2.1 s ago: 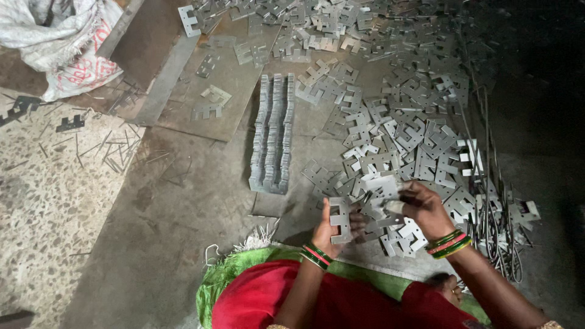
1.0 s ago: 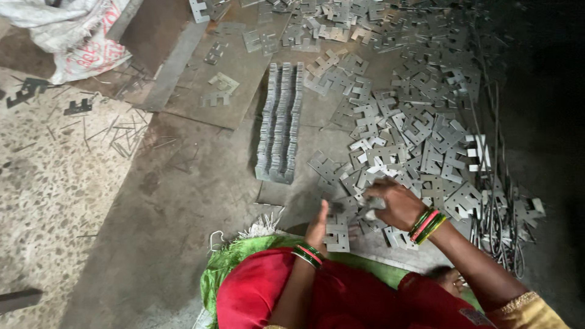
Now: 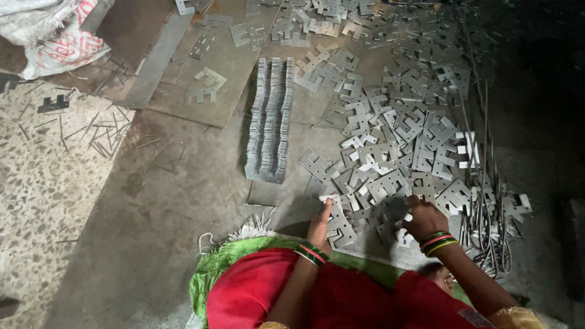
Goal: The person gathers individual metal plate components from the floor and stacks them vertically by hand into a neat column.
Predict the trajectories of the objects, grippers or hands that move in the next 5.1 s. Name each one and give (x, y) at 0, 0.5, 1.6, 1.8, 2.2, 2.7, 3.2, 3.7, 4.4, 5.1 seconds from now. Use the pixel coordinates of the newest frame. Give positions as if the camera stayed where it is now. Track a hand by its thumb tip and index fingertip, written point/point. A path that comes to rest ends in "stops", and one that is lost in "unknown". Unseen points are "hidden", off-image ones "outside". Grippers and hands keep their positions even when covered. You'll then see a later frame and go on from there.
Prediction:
bunch of E-shaped metal plates: (339, 222) (336, 225) (338, 225) (341, 230) (334, 222) (336, 228) (340, 228) (344, 230) (346, 229) (353, 233)
E-shaped metal plate: (395, 210) (396, 212) (384, 221) hidden hidden hidden hidden hidden hidden hidden
left hand: (327, 202)/(340, 201) (330, 204)/(342, 210) (348, 213)/(345, 212) (348, 220)/(348, 216) (341, 215)/(338, 210) (336, 212)/(338, 212) (335, 207)/(344, 211) (327, 200)/(348, 211) (330, 201)/(353, 209) (343, 207)/(364, 220)
right hand: (403, 224)/(412, 203) (405, 224)/(415, 209) (404, 220)/(401, 211) (392, 202)/(388, 181) (387, 203)/(383, 188) (384, 200)/(383, 189) (392, 194)/(376, 186) (382, 221)/(369, 205) (414, 217)/(417, 205) (414, 230)/(400, 201)

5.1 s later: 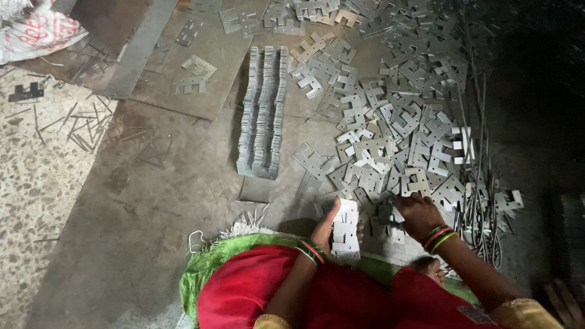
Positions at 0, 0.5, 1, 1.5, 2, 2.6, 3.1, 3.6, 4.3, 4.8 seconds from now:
E-shaped metal plate: hidden (377, 228) (373, 231) (361, 225) hidden hidden hidden hidden hidden hidden
E-shaped metal plate: hidden hidden hidden hidden hidden hidden hidden hidden (396, 183) (396, 214)
left hand: (335, 203)/(355, 215) (329, 201)/(351, 212) (320, 197)/(353, 212) (318, 194)/(342, 201) (335, 203)/(351, 214) (331, 201)/(346, 210) (330, 201)/(344, 206) (335, 210)/(339, 209) (333, 208)/(341, 210) (338, 207)/(343, 204)
right hand: (404, 225)/(391, 196) (398, 223)/(392, 201) (382, 232)/(373, 215) (387, 220)/(383, 206) (388, 217)/(379, 218) (419, 184)/(434, 180) (426, 198)/(423, 175) (412, 214)/(418, 193) (406, 188)/(410, 189) (414, 219)/(411, 205)

